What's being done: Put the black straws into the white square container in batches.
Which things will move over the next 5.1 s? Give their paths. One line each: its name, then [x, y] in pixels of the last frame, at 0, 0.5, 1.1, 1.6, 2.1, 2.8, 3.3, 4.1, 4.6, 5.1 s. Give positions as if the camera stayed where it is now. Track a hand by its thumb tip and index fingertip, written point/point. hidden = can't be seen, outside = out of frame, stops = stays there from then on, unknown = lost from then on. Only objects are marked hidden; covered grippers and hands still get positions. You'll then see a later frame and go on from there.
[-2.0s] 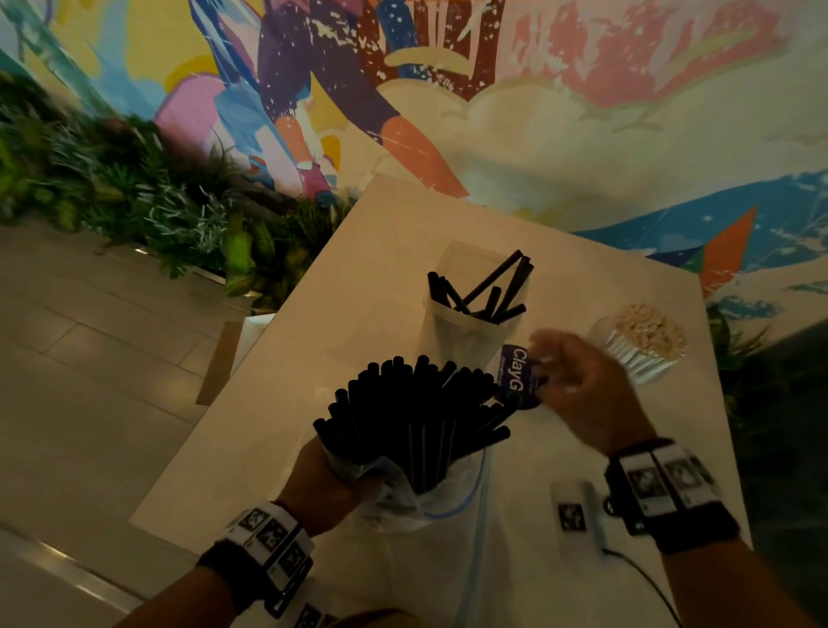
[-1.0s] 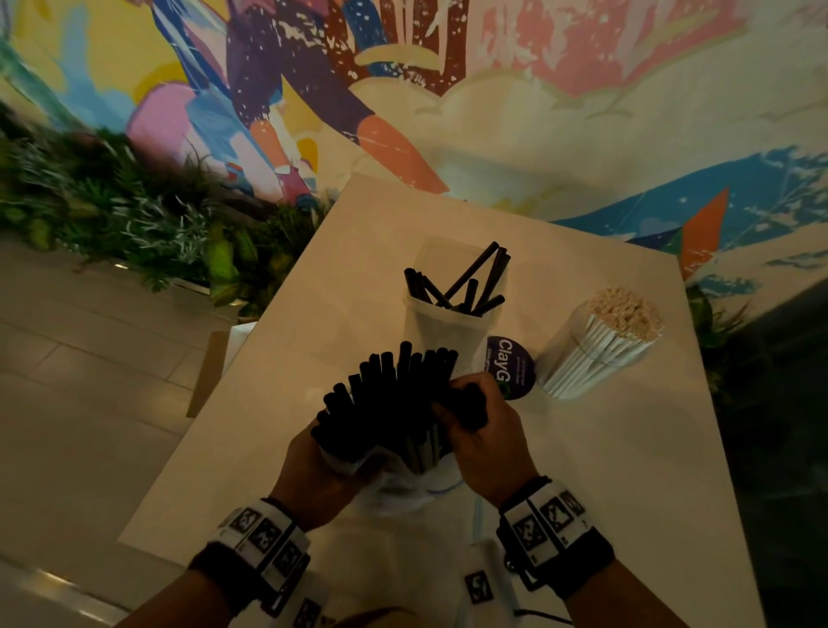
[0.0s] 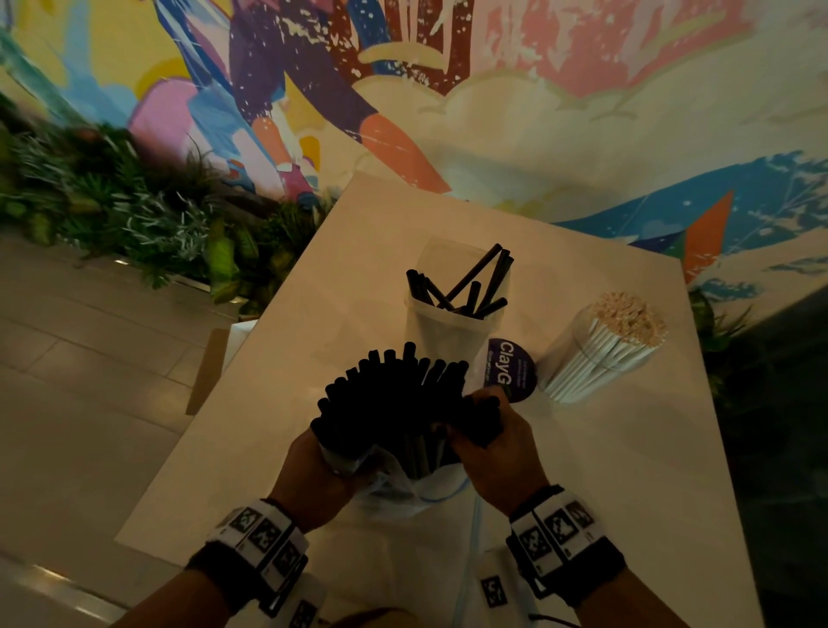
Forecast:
small bunch of black straws: [474, 420] [498, 394] [665, 164] [531, 207] [492, 277] hidden hidden hidden hidden hidden
small bunch of black straws: hidden hidden hidden hidden hidden hidden hidden [450, 411] [468, 400] [474, 409]
left hand: [377, 465]/[374, 426] [371, 461]/[364, 426] [369, 460]/[359, 422] [367, 463]/[363, 421] [368, 466]/[364, 421] [368, 465]/[367, 431] [372, 470]/[368, 427] [400, 486]/[362, 362] [372, 445]/[360, 396] [364, 453]/[347, 414]
right hand: [443, 425]/[468, 418] [461, 374]/[482, 379] [675, 86]/[686, 69] [512, 173]/[532, 158] [489, 223]/[497, 267] [491, 230]/[500, 211] [461, 459]/[471, 362] [425, 407]/[426, 387] [429, 394]/[452, 390] [434, 408]/[456, 407]

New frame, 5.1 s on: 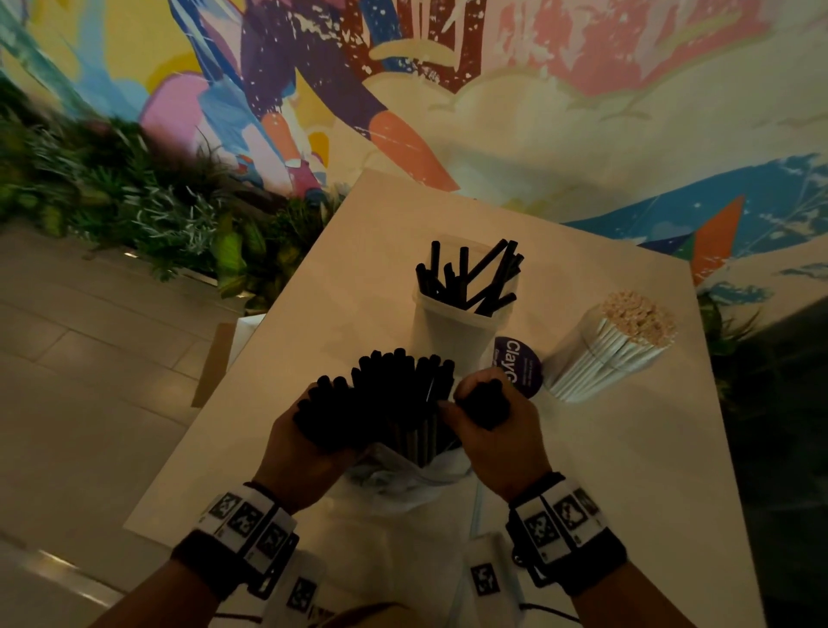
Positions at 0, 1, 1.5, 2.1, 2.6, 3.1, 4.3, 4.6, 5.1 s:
small bunch of black straws: [481, 405] [669, 232] [526, 215] [535, 223] [490, 281] hidden hidden hidden hidden
small bunch of black straws: hidden hidden hidden hidden hidden hidden [447, 407] [480, 390] [475, 400]
left hand: [371, 446]/[355, 408] [369, 440]/[359, 405] [374, 442]/[361, 415] [375, 443]/[359, 411] [370, 440]/[356, 407] [372, 441]/[356, 408] [392, 470]/[368, 402] [373, 458]/[358, 409] [372, 456]/[359, 407]
right hand: [442, 403]/[463, 404] [679, 154]/[690, 166] [512, 149]/[536, 164] [542, 155]/[559, 170] [477, 237]/[542, 204] [479, 219]/[489, 204] [428, 407]/[432, 402] [465, 379]/[464, 369] [455, 395]/[455, 398]

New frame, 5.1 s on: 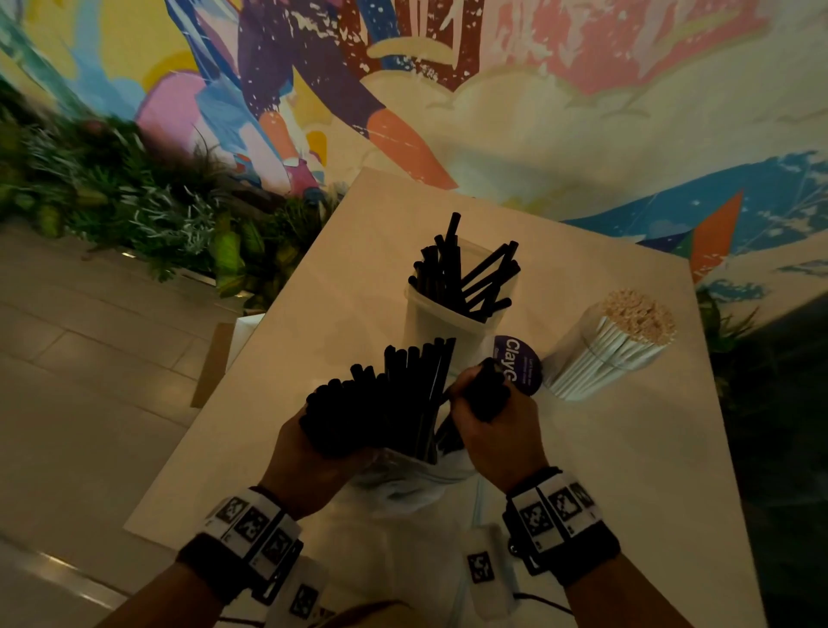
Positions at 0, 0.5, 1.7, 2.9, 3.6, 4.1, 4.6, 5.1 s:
small bunch of black straws: [476, 399] [511, 384] [497, 272] hidden hidden hidden hidden hidden
small bunch of black straws: hidden hidden hidden hidden [453, 390] [467, 397] [476, 396] [550, 307]
right hand: [456, 394]/[456, 397] [482, 366]/[489, 368] [463, 264]/[501, 268] [461, 400]/[460, 354] [420, 384]/[425, 378] [427, 405]/[444, 394] [427, 396]/[461, 399] [488, 303]/[521, 296]

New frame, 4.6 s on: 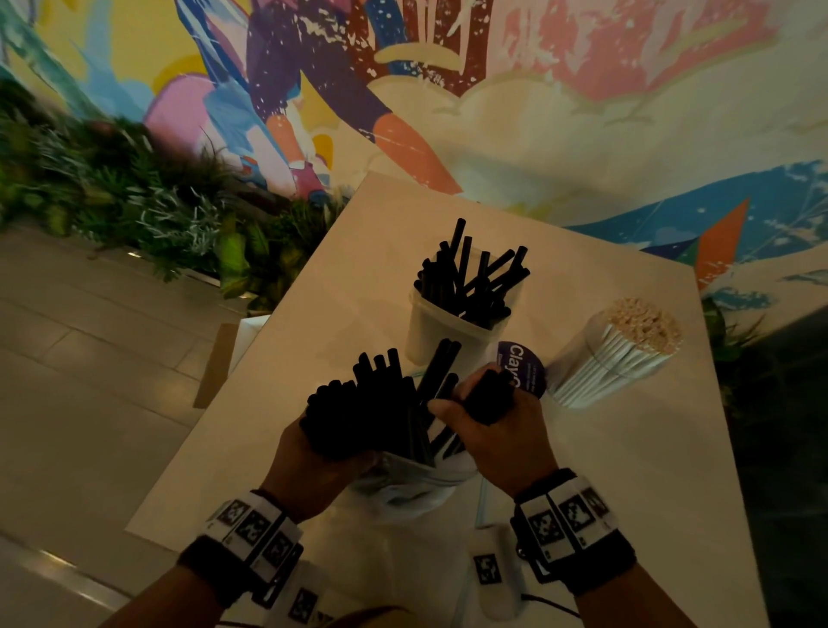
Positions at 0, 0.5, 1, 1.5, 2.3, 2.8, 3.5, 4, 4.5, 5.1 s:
small bunch of black straws: [480, 403] [558, 318] [525, 245] [514, 270] hidden hidden hidden hidden hidden hidden
small bunch of black straws: hidden hidden hidden hidden hidden hidden [431, 366] [444, 381] [446, 384] [469, 389]
left hand: [373, 460]/[369, 415] [372, 459]/[361, 420] [377, 456]/[360, 419] [375, 456]/[358, 423] [380, 453]/[363, 423] [374, 457]/[358, 423] [372, 458]/[362, 427] stops
right hand: [431, 403]/[465, 406] [496, 313]/[528, 306] [496, 213]/[517, 214] [486, 237]/[524, 230] [439, 262]/[455, 252] [598, 311]/[598, 292] [412, 370]/[425, 336] [413, 374]/[429, 376] [412, 374]/[420, 374] [451, 358]/[466, 356]

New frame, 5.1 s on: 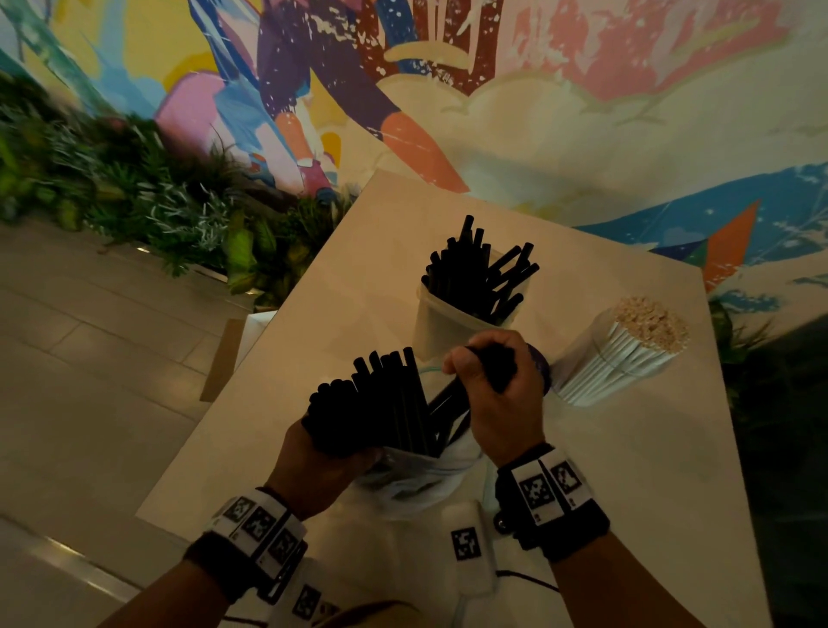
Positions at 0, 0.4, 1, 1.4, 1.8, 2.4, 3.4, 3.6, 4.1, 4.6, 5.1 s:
small bunch of black straws: [476, 382] [480, 400] [517, 349] [653, 168] [569, 203] [504, 273] hidden hidden hidden hidden hidden
small bunch of black straws: hidden hidden hidden hidden hidden hidden hidden hidden hidden [432, 390] [468, 390]
right hand: [458, 351]/[474, 349] [446, 391]/[459, 386] [483, 336]/[485, 331] [594, 136]/[623, 128] [526, 180]/[546, 175] [505, 208]/[574, 172] [486, 234]/[500, 211] [467, 350]/[469, 358] [425, 405]/[426, 353] [409, 408]/[410, 385] [441, 392]/[445, 381]

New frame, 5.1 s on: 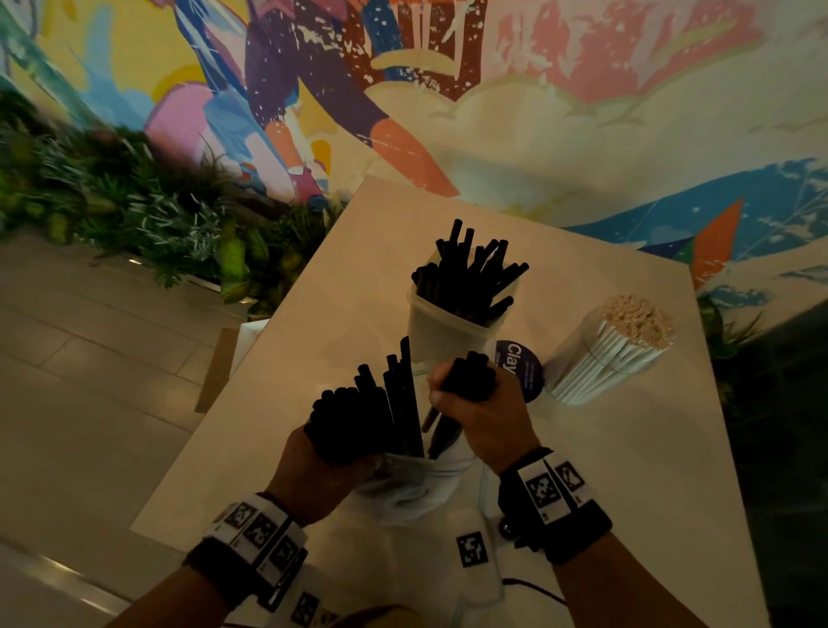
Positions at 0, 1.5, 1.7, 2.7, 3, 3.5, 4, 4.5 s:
small bunch of black straws: [459, 392] [611, 184] [527, 239] [552, 186] [508, 223] [473, 266] hidden hidden
left hand: [378, 461]/[374, 434] [373, 458]/[365, 424] [377, 458]/[364, 423] [372, 455]/[364, 427] [372, 452]/[361, 423] [375, 454]/[360, 431] stops
right hand: [433, 395]/[436, 384] [536, 183]/[574, 163] [490, 232]/[510, 217] [504, 189]/[517, 170] [475, 242]/[480, 221] [479, 217]/[510, 192] [428, 260]/[455, 234] [427, 267]/[437, 246]

